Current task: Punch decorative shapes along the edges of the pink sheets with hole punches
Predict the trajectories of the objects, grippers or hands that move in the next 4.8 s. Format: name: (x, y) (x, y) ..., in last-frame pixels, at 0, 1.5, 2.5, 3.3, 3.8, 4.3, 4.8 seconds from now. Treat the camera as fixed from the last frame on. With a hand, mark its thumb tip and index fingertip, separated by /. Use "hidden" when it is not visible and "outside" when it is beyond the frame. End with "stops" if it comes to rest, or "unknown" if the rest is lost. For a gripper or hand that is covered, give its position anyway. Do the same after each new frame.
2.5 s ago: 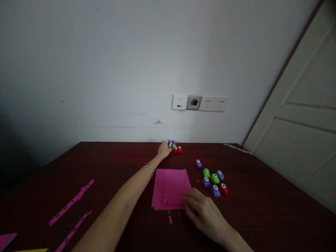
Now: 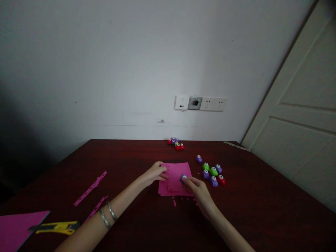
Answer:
pink sheet with punched holes: (178, 175) (179, 156) (182, 156) stops
left hand: (168, 170)/(167, 165) (170, 166)/(168, 168) (173, 166)/(170, 169) (175, 168)/(172, 169) (173, 168)/(172, 170) (173, 169)/(172, 173) (174, 168)/(172, 173)
right hand: (184, 177)/(182, 181) (180, 183)/(179, 181) (180, 181)/(179, 181) stops

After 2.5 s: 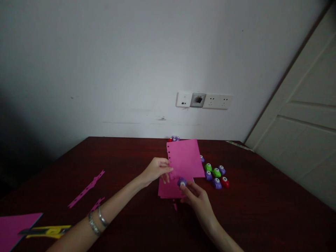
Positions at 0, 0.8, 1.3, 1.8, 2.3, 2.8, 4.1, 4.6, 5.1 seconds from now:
purple hole punch: (182, 183) (183, 181) (184, 181) (186, 180) (184, 181) (184, 183) (188, 178) (185, 180) (183, 182)
left hand: (174, 169)/(171, 171) (176, 170)/(173, 171) (174, 171)/(173, 173) (174, 172)/(172, 176) (175, 170)/(172, 176) (175, 170)/(172, 177) (180, 173)/(178, 175) (180, 175)/(178, 177) (179, 176)/(176, 179)
right hand: (182, 185)/(180, 185) (183, 184)/(181, 183) (184, 184)/(181, 182) (185, 183)/(183, 181) (184, 184)/(182, 181) (182, 184)/(181, 183) (189, 181)/(186, 178) (186, 182)/(182, 181) (185, 180)/(182, 187)

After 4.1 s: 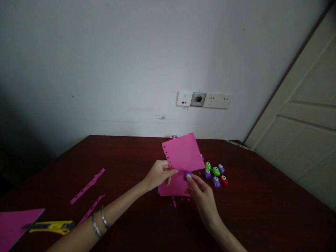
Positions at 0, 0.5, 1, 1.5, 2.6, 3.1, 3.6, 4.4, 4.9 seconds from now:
pink sheet with punched holes: (183, 153) (185, 156) (183, 160) (187, 161) (188, 161) stops
left hand: (179, 171)/(177, 173) (180, 173)/(178, 175) (179, 174)/(175, 177) (180, 174)/(177, 180) (178, 170)/(172, 181) (179, 171)/(173, 185) stops
right hand: (188, 179)/(186, 176) (185, 179)/(182, 179) (185, 178)/(182, 185) (184, 178)/(182, 184) (184, 181)/(183, 187) (184, 179)/(183, 186) (186, 180)/(185, 187) stops

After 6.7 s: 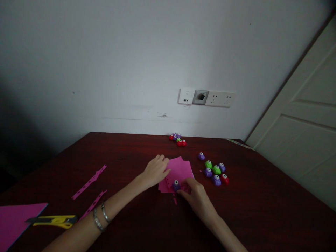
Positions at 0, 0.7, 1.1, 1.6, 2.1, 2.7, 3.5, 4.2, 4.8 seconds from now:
purple hole punch: (176, 185) (176, 187) (175, 187) (175, 188) (176, 189) (176, 189) (175, 189) (175, 188) (202, 180)
left hand: (170, 170)/(168, 165) (172, 191)/(174, 170) (171, 191)/(176, 169) (173, 171)/(167, 177) (181, 184)/(172, 188) (182, 185)/(169, 188) (170, 161)/(168, 159) (171, 183)/(173, 166) (172, 183)/(173, 166)
right hand: (180, 190)/(180, 187) (180, 192)/(176, 183) (179, 193)/(175, 182) (177, 181)/(180, 186) (174, 182)/(184, 191) (169, 182)/(186, 194) (174, 182)/(181, 190) (174, 189)/(177, 193) (200, 178)/(204, 185)

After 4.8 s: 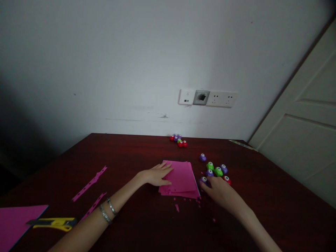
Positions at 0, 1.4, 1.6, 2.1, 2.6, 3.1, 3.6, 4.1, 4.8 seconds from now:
red hole punch: (172, 139) (171, 138) (172, 138) (171, 137) (167, 141) (179, 175) (181, 182) (187, 178) (184, 179)
left hand: (172, 185)/(173, 167) (172, 140)/(170, 140) (173, 141)/(171, 139) (172, 138)/(170, 138) (170, 142)/(166, 144) (179, 179)/(175, 178) (179, 187)/(177, 185) (161, 167)/(161, 170) (166, 176)/(165, 170)
right hand: (201, 180)/(206, 188) (200, 176)/(204, 186) (200, 176)/(203, 186) (200, 177)/(202, 185) (190, 179)/(191, 189) (184, 180)/(179, 185) (181, 182)/(180, 190) (187, 177)/(184, 183) (184, 178)/(181, 184)

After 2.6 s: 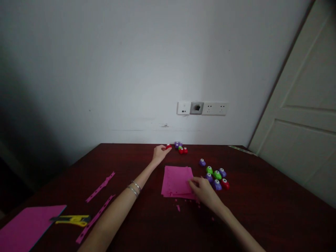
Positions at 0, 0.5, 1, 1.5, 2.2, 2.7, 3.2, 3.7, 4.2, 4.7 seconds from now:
pink sheet with punched holes: (178, 179) (178, 179) (178, 179) (178, 179) (178, 179) (179, 178) (179, 177) (178, 158) stops
red hole punch: (168, 147) (177, 174) (179, 181) (184, 176) (182, 178) (182, 178) (182, 179) stops
left hand: (171, 148)/(168, 150) (178, 178)/(175, 178) (179, 187)/(177, 185) (163, 171)/(164, 173) (168, 178)/(166, 173) (169, 175)/(169, 176) (173, 185)/(173, 179) (170, 168)/(170, 168) stops
right hand: (188, 179)/(191, 189) (182, 178)/(178, 184) (180, 181)/(180, 190) (185, 176)/(183, 182) (182, 178)/(181, 184) (182, 179)/(181, 185) (182, 180)/(181, 184) (179, 184)/(179, 185) stops

